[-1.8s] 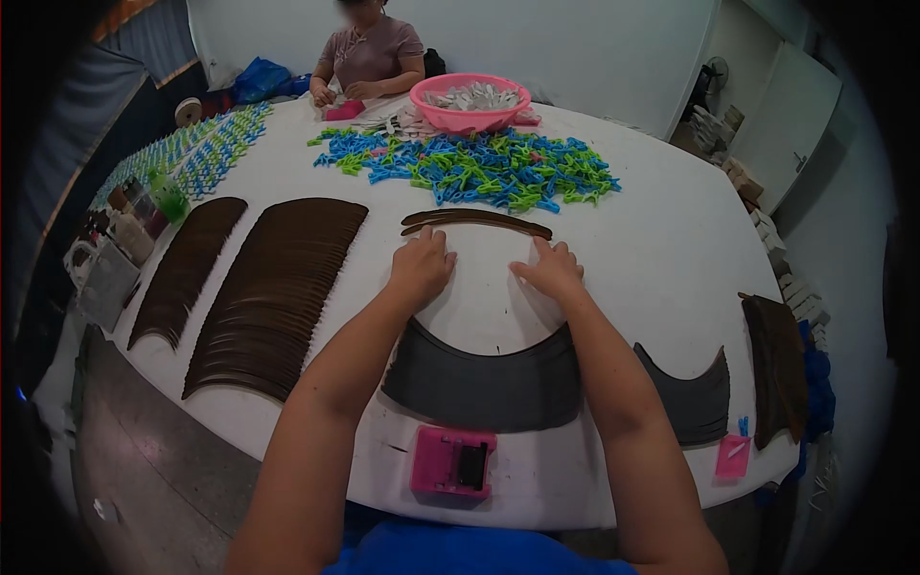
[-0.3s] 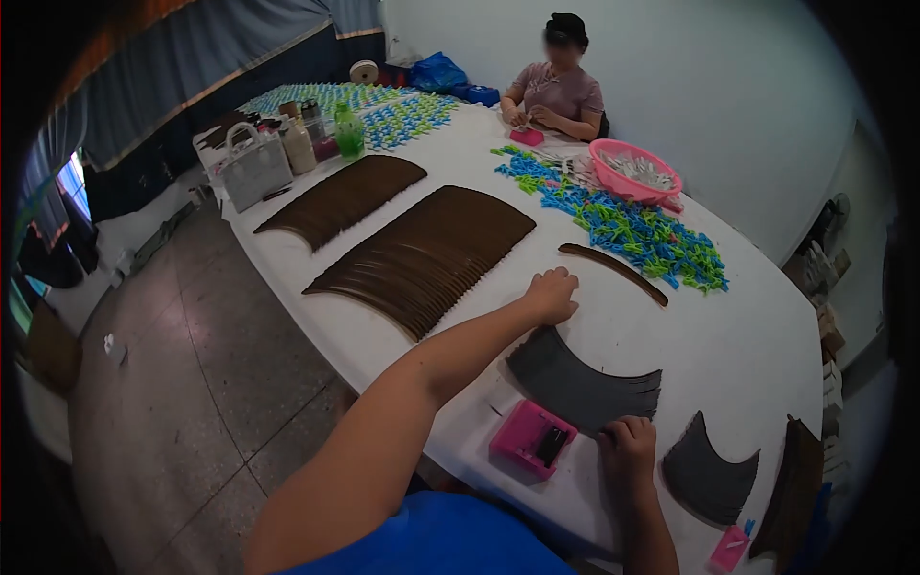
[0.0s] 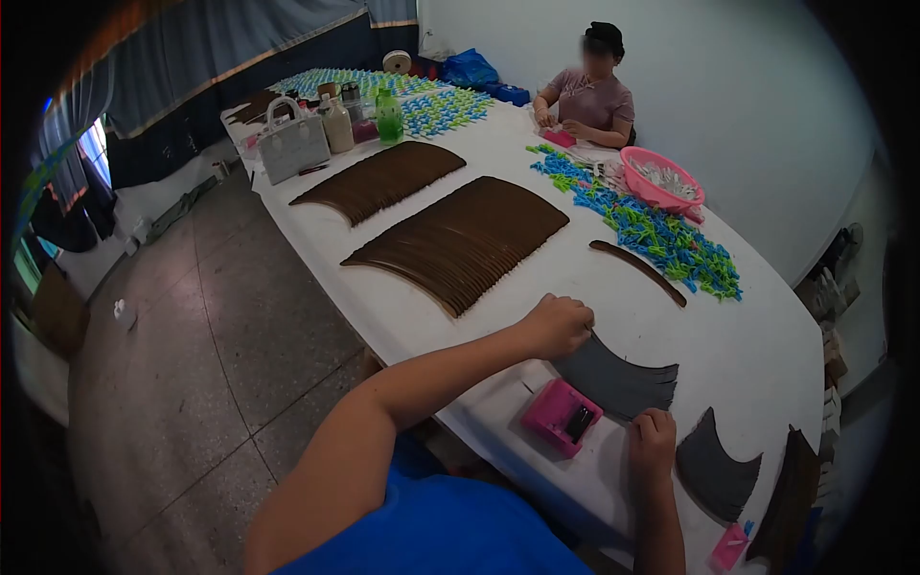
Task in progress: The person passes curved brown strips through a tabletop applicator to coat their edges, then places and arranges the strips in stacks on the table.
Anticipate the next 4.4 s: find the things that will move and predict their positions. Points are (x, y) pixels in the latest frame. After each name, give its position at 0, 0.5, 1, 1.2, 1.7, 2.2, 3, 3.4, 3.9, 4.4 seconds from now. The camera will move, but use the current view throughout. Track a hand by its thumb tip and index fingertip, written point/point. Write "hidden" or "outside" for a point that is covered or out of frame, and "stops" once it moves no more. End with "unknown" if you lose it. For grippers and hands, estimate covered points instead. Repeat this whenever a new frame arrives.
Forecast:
curved brown strip: (591, 402) (558, 370) (575, 315) (586, 322) (582, 326) (538, 375) (550, 395) (598, 431) (612, 441) (691, 426)
left hand: (583, 335)/(586, 325) (602, 407)/(607, 400) (582, 397)/(583, 396) (585, 399)/(578, 396) (581, 397)/(576, 395) (557, 407)/(566, 406) (559, 415)/(572, 413) (561, 414)/(573, 414) (565, 415)/(580, 416) (597, 424)/(607, 421)
right hand: (633, 426)/(637, 423) (632, 415)/(640, 411) (591, 418)/(594, 411) (585, 417)/(588, 409) (582, 416)/(587, 409) (598, 429)/(592, 421) (615, 445)/(608, 438) (669, 486)/(668, 481) (679, 492)/(678, 485) (763, 437)/(765, 426)

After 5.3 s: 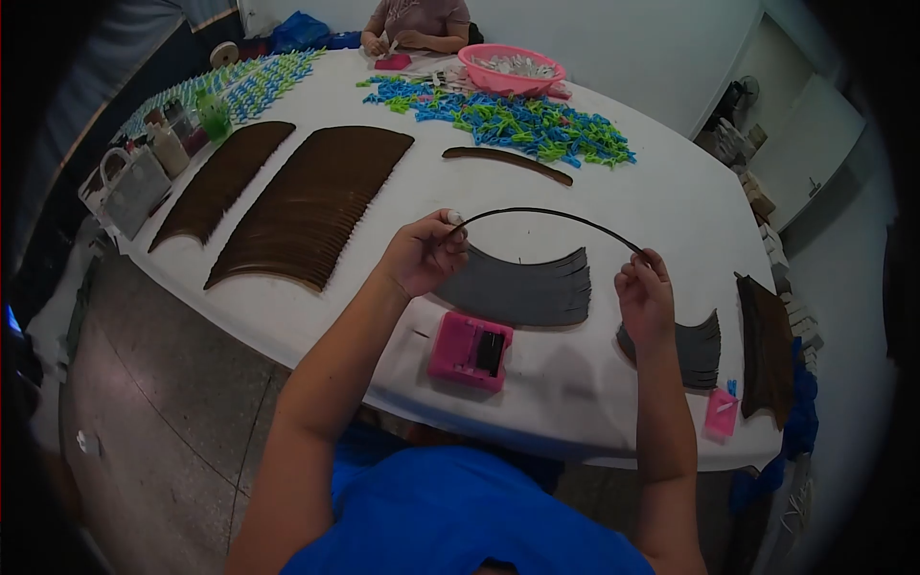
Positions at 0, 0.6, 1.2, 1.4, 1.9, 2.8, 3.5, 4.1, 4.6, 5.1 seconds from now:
curved brown strip: (549, 211) (509, 166) (505, 173) (505, 171) (507, 165) stops
curved brown strip: hidden hidden hidden hidden hidden (497, 328) (497, 328) (489, 321) (455, 304) (422, 269)
left hand: (446, 228)/(451, 222) (464, 171)/(474, 169) (482, 195)/(480, 188) (486, 192)/(482, 185) (492, 186)/(484, 175) (482, 185)/(471, 174) (483, 183)/(472, 174) (469, 212)/(461, 211) (493, 317)/(512, 299) (469, 328)/(474, 325)
right hand: (640, 269)/(644, 250) (574, 186)/(578, 183) (559, 201)/(569, 190) (545, 212)/(558, 195) (536, 205)/(556, 187) unknown

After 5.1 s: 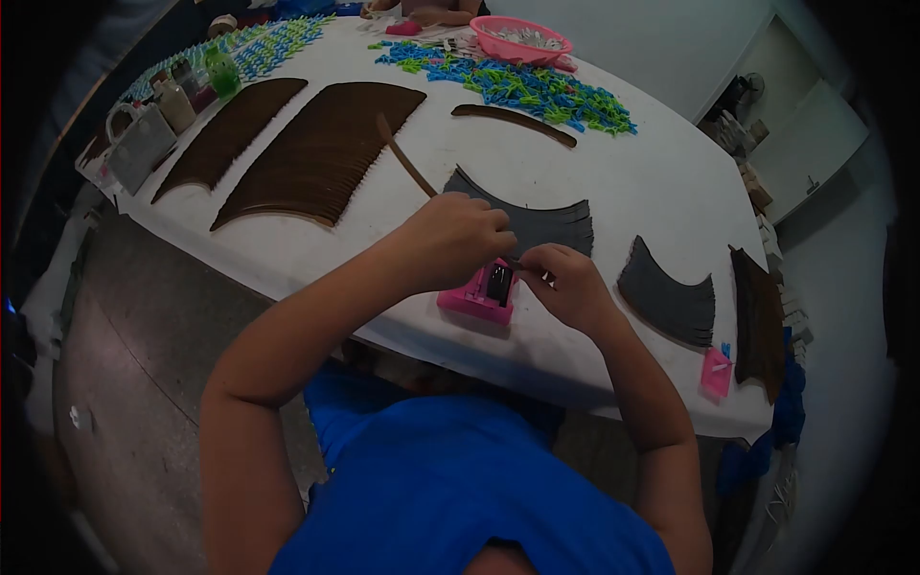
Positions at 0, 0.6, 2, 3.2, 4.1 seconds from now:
curved brown strip: (438, 200) (459, 174) (445, 260) (603, 268) (554, 189)
left hand: (484, 251)/(489, 248) (487, 255)/(482, 253) (474, 283)/(485, 276) (509, 279)/(520, 275) (443, 195)/(450, 186)
right hand: (524, 271)/(528, 265) (500, 276)/(498, 266) (539, 292)/(526, 286) (701, 272)/(698, 263) (653, 258)/(650, 235)

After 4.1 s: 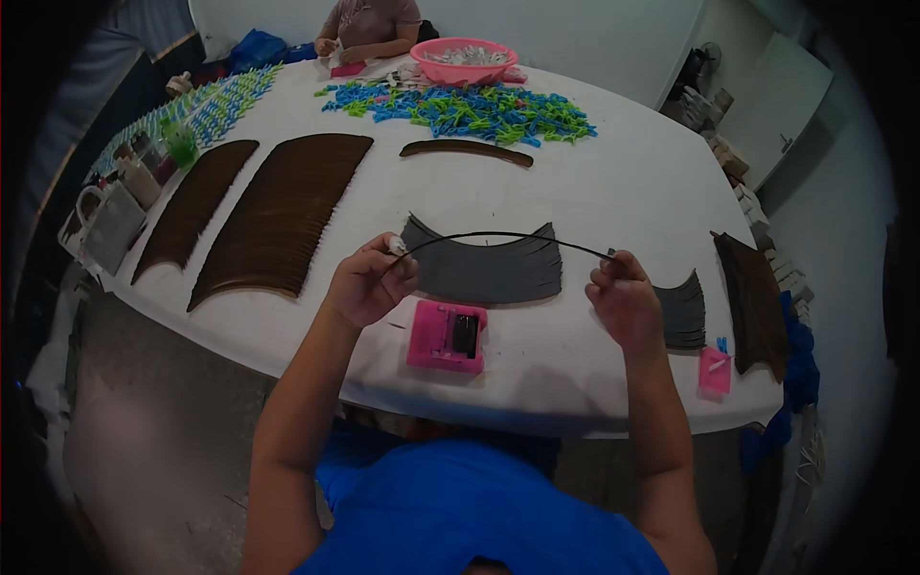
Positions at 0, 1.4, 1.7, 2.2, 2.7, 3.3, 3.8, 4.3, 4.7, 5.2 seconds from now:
curved brown strip: (500, 233) (465, 160) (462, 159) (465, 155) stops
curved brown strip: hidden hidden hidden hidden hidden hidden (472, 321) (464, 310) (470, 301) (407, 271)
left hand: (387, 260)/(392, 249) (451, 189)/(453, 178) (452, 191)/(445, 180) (458, 180)/(448, 167) (459, 182)/(448, 162) (458, 182)/(448, 161) (450, 198)/(443, 178) (405, 268)/(405, 253) (392, 305)/(391, 293) (462, 311)/(465, 301)
right hand: (622, 282)/(615, 258) (519, 182)/(528, 176) (509, 197)/(521, 180) (495, 192)/(517, 173) (495, 191)/(518, 170) (495, 192)/(518, 170) (504, 209)/(520, 183) (525, 308)/(528, 299) (540, 302)/(542, 300) (503, 306)/(510, 300)

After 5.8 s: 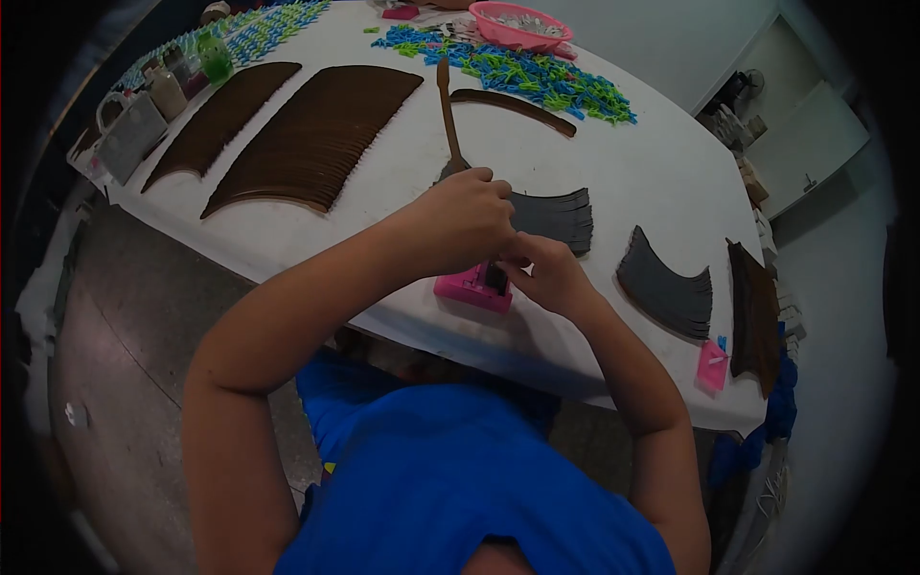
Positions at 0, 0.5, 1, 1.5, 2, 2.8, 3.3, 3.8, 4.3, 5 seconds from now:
curved brown strip: (456, 154) (442, 167) (426, 239) (435, 248) (528, 278) (625, 225) (551, 255) (531, 221) (548, 279) (548, 282)
left hand: (492, 242)/(485, 242) (476, 239)/(479, 242) (465, 266)/(480, 260) (470, 273)/(485, 263) (475, 267)/(491, 264) (519, 273)/(529, 260) (444, 244)/(453, 232) (408, 233)/(416, 219) (445, 251)/(452, 245) (473, 263)/(479, 263)
right hand: (503, 264)/(501, 252) (502, 263)/(502, 254) (528, 277)/(518, 270) (540, 283)/(528, 276) (633, 316)/(631, 310) (725, 221)/(718, 206) (677, 275)/(673, 268) (665, 277)/(645, 264) (661, 299)/(657, 294) (647, 316)/(642, 308)

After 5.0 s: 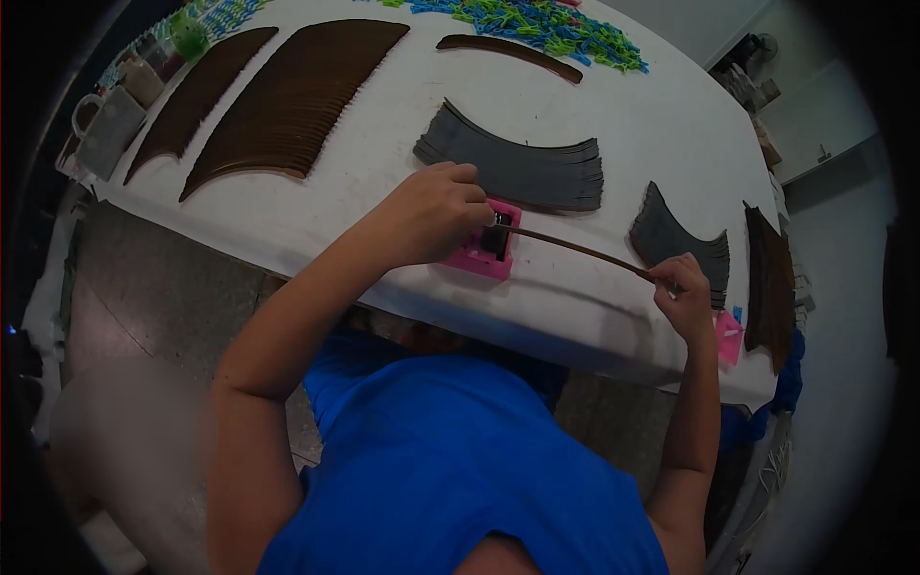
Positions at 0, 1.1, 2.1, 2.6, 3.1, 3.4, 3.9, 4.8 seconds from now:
curved brown strip: (553, 241) (556, 240) (540, 165) (549, 129) (527, 60) (513, 58) (507, 63) (512, 57)
left hand: (466, 225)/(473, 225) (443, 197)/(458, 189) (390, 169)/(397, 159) (392, 140)/(402, 130) (438, 70)/(446, 61) (474, 65)/(483, 64) (492, 86)/(488, 78) (504, 78)/(495, 64)
right hand: (663, 285)/(658, 276) (675, 296)/(673, 293) (650, 230)/(662, 210) (646, 196)/(649, 184) (612, 100)/(614, 98) (581, 78)/(584, 79) (564, 98)/(576, 93) (539, 99)/(564, 85)

